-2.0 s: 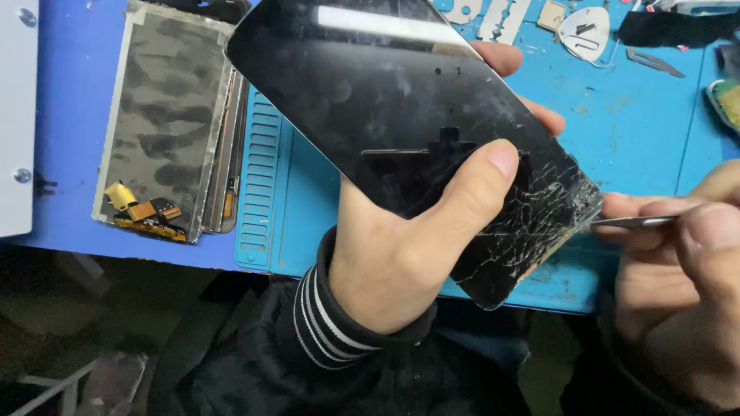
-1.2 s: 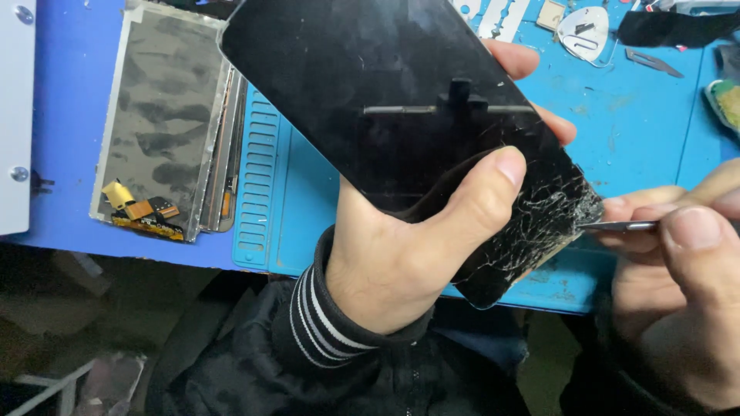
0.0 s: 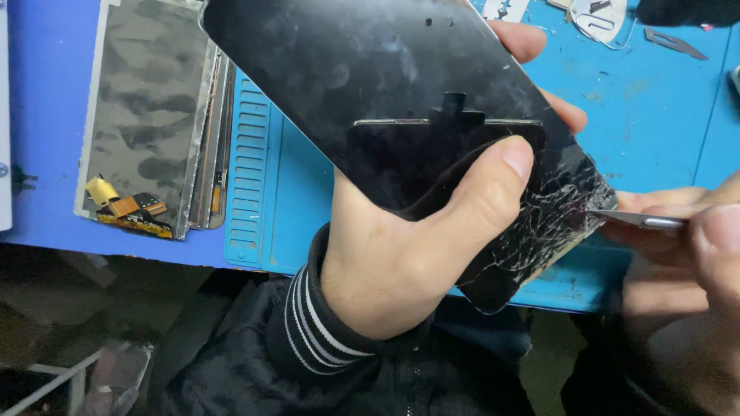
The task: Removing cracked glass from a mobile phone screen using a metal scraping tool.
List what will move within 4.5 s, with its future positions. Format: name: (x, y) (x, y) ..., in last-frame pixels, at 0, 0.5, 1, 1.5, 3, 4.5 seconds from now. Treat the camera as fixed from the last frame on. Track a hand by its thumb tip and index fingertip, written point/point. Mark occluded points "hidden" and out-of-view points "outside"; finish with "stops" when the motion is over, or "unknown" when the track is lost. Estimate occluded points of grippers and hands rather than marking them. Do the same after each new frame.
cracked black phone screen: (412, 116) (410, 114) (412, 112) (414, 113) (419, 115) (428, 123)
left hand: (516, 168)/(517, 45) (523, 171)/(532, 52) (522, 168)/(522, 66) (522, 166)/(526, 74) (517, 159)/(519, 66) (513, 167)/(518, 77)
right hand: (723, 220)/(678, 220) (717, 204)/(682, 220) (695, 204)/(666, 228) (687, 206)/(679, 229) (713, 212)/(684, 215) (687, 215)/(716, 184)

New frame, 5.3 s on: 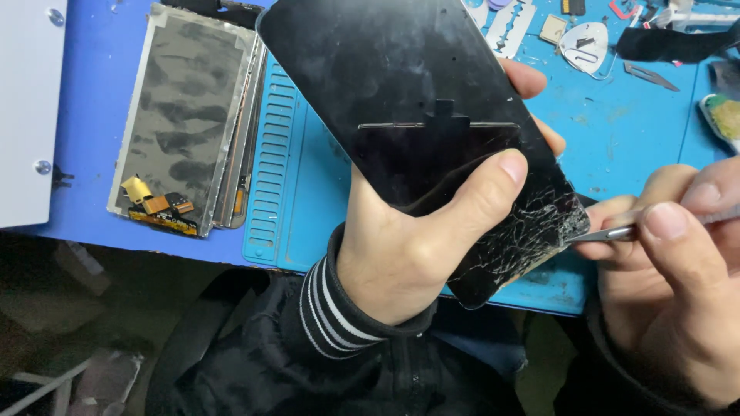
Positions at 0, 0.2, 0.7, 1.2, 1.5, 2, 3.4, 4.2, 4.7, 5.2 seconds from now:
cracked black phone screen: (422, 127) (423, 127) (428, 132) (435, 128) (433, 124) (461, 121) (531, 107) (489, 163) (497, 163) (443, 137)
metal scalpel: (682, 223) (683, 226) (686, 216) (695, 217) (727, 206) outside (688, 207) outside outside outside
left hand: (510, 173)/(511, 93) (518, 175)/(513, 81) (511, 174)/(513, 92) (516, 165)/(514, 87) (514, 168)/(513, 88) (533, 141)/(547, 85) (580, 132)/(615, 80) (534, 151)/(564, 99) (533, 149)/(564, 97) (469, 124)/(513, 69)
right hand: (671, 223)/(698, 187) (669, 227)/(697, 192) (675, 217)/(699, 183) (704, 223)/(710, 192) outside/(737, 174) outside (621, 185)/(625, 108) outside outside/(707, 167) outside

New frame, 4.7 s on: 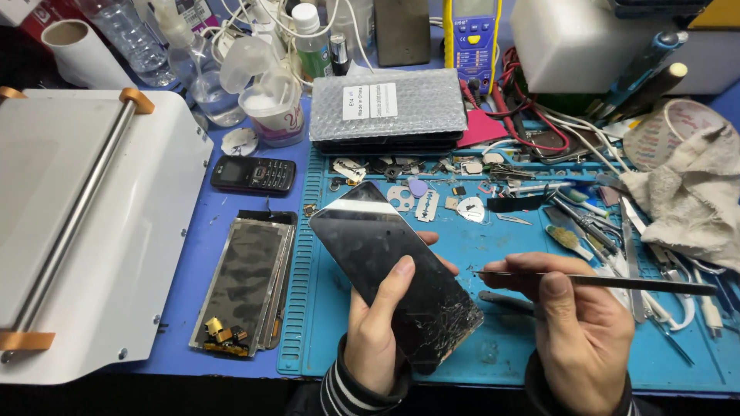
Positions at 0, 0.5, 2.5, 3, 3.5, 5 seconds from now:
cracked black phone screen: (398, 274) (368, 264) (365, 270) (358, 269) (357, 269) (366, 271)
metal scalpel: (595, 281) (558, 288) hidden (653, 325) (637, 319) (563, 309)
left hand: (406, 264)/(427, 236) (373, 257)/(399, 227) (389, 277)/(399, 244) (390, 278)/(395, 244) (397, 280)/(397, 243) (407, 290)/(392, 245)
right hand: (550, 278)/(519, 260) (549, 284)/(559, 263) unknown

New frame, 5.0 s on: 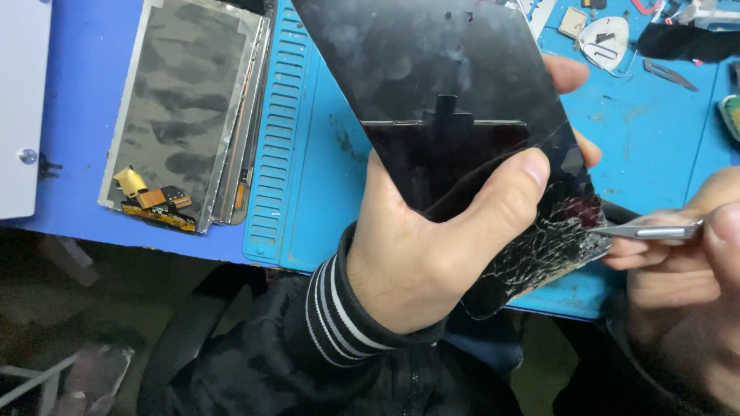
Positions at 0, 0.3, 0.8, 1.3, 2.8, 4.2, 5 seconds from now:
cracked black phone screen: (453, 125) (456, 125) (462, 125) (469, 124) (454, 106) (400, 92) (419, 98)
metal scalpel: (701, 230) (690, 231) (689, 233) (695, 233) (721, 214) outside outside
left hand: (533, 176)/(537, 76) (536, 173)/(533, 79) (531, 172)/(547, 91) (534, 167)/(560, 91) (561, 195)/(577, 84) (459, 93)/outside (492, 97)/outside
right hand: (729, 212)/(669, 229) (721, 207)/(669, 228) (704, 215)/(664, 231) (708, 219)/(667, 231) (725, 208)/outside (722, 193)/(737, 192) (644, 183)/(668, 144)

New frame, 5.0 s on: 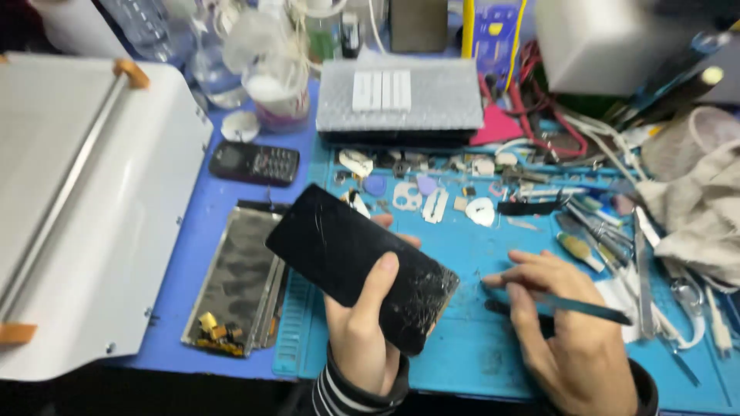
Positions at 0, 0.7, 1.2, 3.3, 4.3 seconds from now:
metal scalpel: (561, 303) (571, 315) (578, 292) (637, 324) (612, 323)
left hand: (393, 265)/(382, 221) (397, 269)/(386, 228) (399, 270)/(386, 226) (412, 290)/(409, 244) (415, 288)/(413, 246)
right hand: (510, 299)/(509, 275) (515, 307)/(507, 282) (526, 294)/(509, 292) (632, 332)/(628, 336) (617, 318)/(581, 315)

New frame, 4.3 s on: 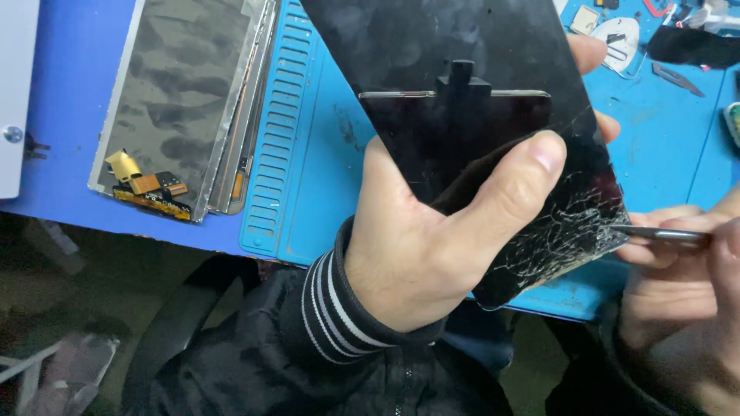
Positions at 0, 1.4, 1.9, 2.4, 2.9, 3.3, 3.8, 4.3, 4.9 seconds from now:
cracked black phone screen: (467, 110) (461, 116) (450, 107) (444, 105) (452, 114) (447, 114) (461, 121) stops
metal scalpel: (711, 239) (698, 243) (698, 257) (725, 246) (712, 243) (706, 237) (715, 238) (725, 244) (717, 244)
left hand: (557, 165)/(574, 72) (536, 149)/(546, 78) (535, 149)/(534, 73) (534, 147)/(509, 52) (541, 161)/(532, 66) (541, 165)/(532, 65) (548, 156)/(544, 64) (552, 155)/(539, 51) (550, 155)/(546, 60)
right hand: (728, 235)/(664, 221) (726, 237)/(652, 227) (731, 265)/(692, 239) outside/(695, 230) outside/(688, 231) outside/(693, 233) outside/(672, 222) outside/(700, 224) outside/(733, 217)

